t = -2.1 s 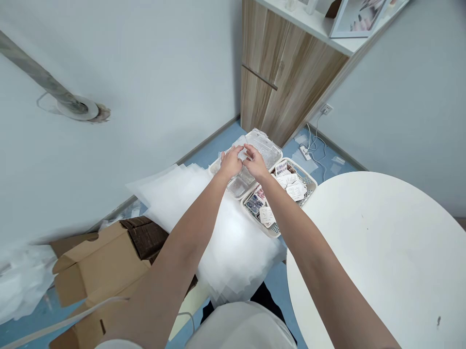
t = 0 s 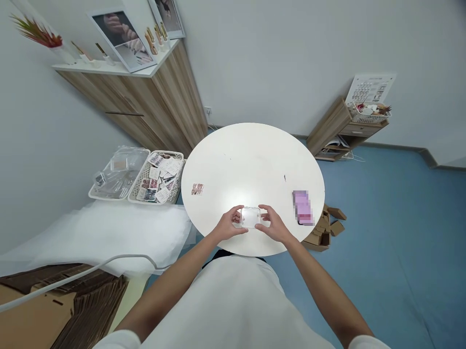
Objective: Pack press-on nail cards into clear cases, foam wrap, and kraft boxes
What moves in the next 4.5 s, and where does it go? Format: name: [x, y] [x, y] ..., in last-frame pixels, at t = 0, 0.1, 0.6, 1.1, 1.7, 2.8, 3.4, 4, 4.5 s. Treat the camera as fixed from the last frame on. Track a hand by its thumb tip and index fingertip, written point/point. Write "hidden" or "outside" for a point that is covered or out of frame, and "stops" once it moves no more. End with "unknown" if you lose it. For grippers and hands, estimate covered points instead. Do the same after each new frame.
clear hinged plastic case: [250, 217] [248, 216] [255, 217] [259, 215] [260, 212] [258, 211] [254, 209] stops
left hand: [248, 231]/[246, 207] [246, 231]/[245, 208] [250, 231]/[249, 204] [259, 229]/[254, 206] [259, 225]/[254, 203] [250, 219]/[250, 211] [247, 218]/[248, 210] stops
right hand: [257, 227]/[258, 210] [255, 236]/[254, 217] [259, 232]/[259, 217] [266, 229]/[263, 216] [268, 223]/[266, 211] [267, 194]/[263, 201] [263, 215]/[262, 207] [266, 219]/[263, 213] [265, 221]/[263, 213]

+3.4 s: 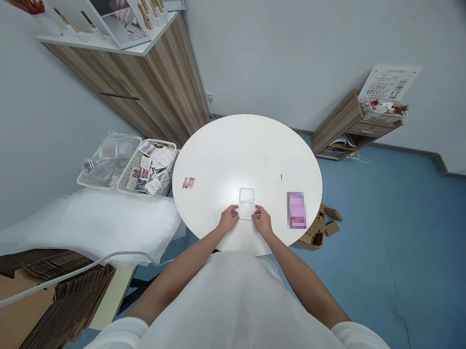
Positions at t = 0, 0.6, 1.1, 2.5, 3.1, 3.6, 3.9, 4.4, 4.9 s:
pink press-on nail card: [189, 182] [189, 182] [189, 182] [188, 183] [189, 184] [215, 199] [243, 209] [248, 211] [246, 212]
left hand: [237, 217]/[239, 209] [237, 220]/[238, 210] [237, 221]/[239, 210] [183, 190]/[187, 178] [185, 193]/[187, 179] [209, 208]/[212, 192] [237, 219]/[240, 203] stops
right hand: [254, 216]/[255, 206] [257, 219]/[255, 212] [256, 222]/[255, 213] [194, 191]/[196, 179] [196, 194]/[198, 180] [221, 208]/[223, 191] [248, 220]/[250, 204] [251, 221]/[252, 206] [251, 224]/[252, 206]

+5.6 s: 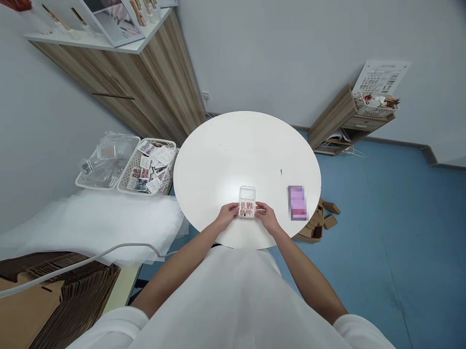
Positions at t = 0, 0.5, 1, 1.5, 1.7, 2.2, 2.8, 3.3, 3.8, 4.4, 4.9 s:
pink press-on nail card: [247, 208] [251, 211] [254, 210] [257, 209] [256, 208] [258, 207] [255, 207] [217, 196] [186, 180] hidden hidden
clear hinged plastic case: [247, 207] [252, 208] [254, 207] [256, 209] [256, 207] [257, 207] [254, 207] [218, 196] [188, 181] [188, 178] [189, 177]
left hand: [241, 208]/[243, 206] [245, 209]/[245, 206] [248, 209]/[247, 205] [247, 206]/[249, 206] [251, 211]/[247, 205] [252, 211]/[250, 210] [248, 210]/[247, 210] [212, 202]/[209, 195] [182, 186]/[181, 180] [184, 182]/[184, 178] [179, 185]/[177, 179]
right hand: [256, 214]/[256, 204] [262, 197]/[259, 197] [265, 200]/[264, 197] [266, 206]/[263, 202] [267, 205]/[265, 198] [264, 210]/[265, 208] [258, 220]/[259, 201] [221, 206]/[224, 187] [191, 188]/[196, 175] stops

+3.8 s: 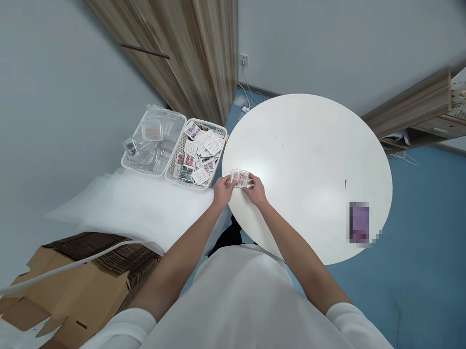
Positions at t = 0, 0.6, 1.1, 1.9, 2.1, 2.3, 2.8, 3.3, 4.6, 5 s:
white foam wrap sheet: [138, 208] [138, 208] [138, 208] [138, 208] [138, 208] [138, 208] [156, 213] [156, 217] [187, 221] [242, 212]
left hand: [234, 183]/[231, 176] [234, 178]/[233, 172] [231, 182]/[226, 173] [172, 235]/[159, 232] [171, 232]/[161, 230] [172, 233]/[161, 231] [173, 227]/[165, 228] [166, 232]/[151, 238] [171, 236]/[152, 226] [223, 228]/[206, 203]
right hand: [243, 188]/[249, 173] [243, 183]/[248, 169] [247, 188]/[252, 173] [190, 222]/[184, 214] [174, 221]/[168, 210] [180, 219]/[173, 214] [178, 209]/[174, 198] [162, 212]/[158, 209] [199, 223]/[190, 211] [271, 245]/[266, 221]

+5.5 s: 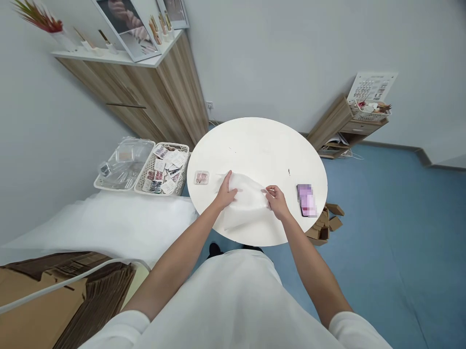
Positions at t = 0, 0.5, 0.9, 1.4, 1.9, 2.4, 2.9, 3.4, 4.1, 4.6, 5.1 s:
pink press-on nail card: [202, 177] [202, 177] [202, 177] [202, 177] [202, 177] [202, 177] [235, 184] [256, 207] [254, 210] [254, 210] hidden
clear hinged plastic case: [202, 177] [202, 177] [202, 177] [202, 177] [202, 177] [202, 177] [236, 185] [255, 209] [252, 213] stops
white foam wrap sheet: [248, 195] [256, 200] stops
left hand: [240, 191]/[231, 171] [248, 204]/[238, 195] [243, 200]/[235, 188] [247, 210]/[249, 201] [244, 207]/[245, 195] [193, 184]/[192, 179] [224, 191]/[226, 184] [246, 213]/[249, 205] [246, 237]/[248, 229] [241, 229]/[243, 230] [240, 219]/[243, 218]
right hand: [267, 194]/[268, 191] [277, 192]/[277, 190] [274, 199]/[277, 190] [268, 216]/[267, 212] [260, 210]/[262, 205] [210, 188]/[209, 177] [245, 196]/[241, 185] [267, 219]/[262, 208] [264, 240]/[261, 236] [267, 233]/[264, 234] [269, 221]/[267, 224]

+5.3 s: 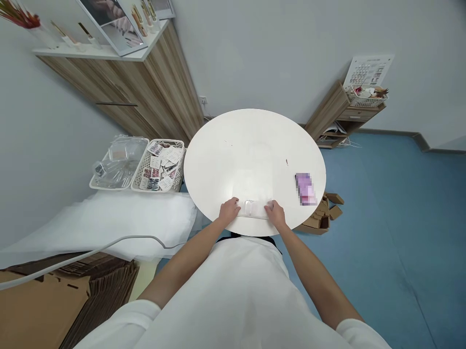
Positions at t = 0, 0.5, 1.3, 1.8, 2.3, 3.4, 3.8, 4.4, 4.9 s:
white foam wrap sheet: [253, 191] [253, 193] [252, 195] [252, 197] [251, 199] [250, 199] [250, 200] [251, 214] [248, 203]
left hand: [238, 208]/[239, 201] [248, 218]/[252, 209] [249, 210]/[249, 203] [241, 200]/[240, 200] [247, 213]/[249, 199] [237, 202]/[236, 199] [242, 211]/[243, 196] [244, 223]/[246, 217] [233, 202]/[233, 195]
right hand: [267, 206]/[268, 205] [259, 212]/[259, 204] [257, 207]/[257, 208] [263, 200]/[264, 200] [257, 214]/[256, 204] [262, 201]/[263, 201] [257, 211]/[259, 199] [255, 226]/[254, 218] [263, 199]/[264, 193]

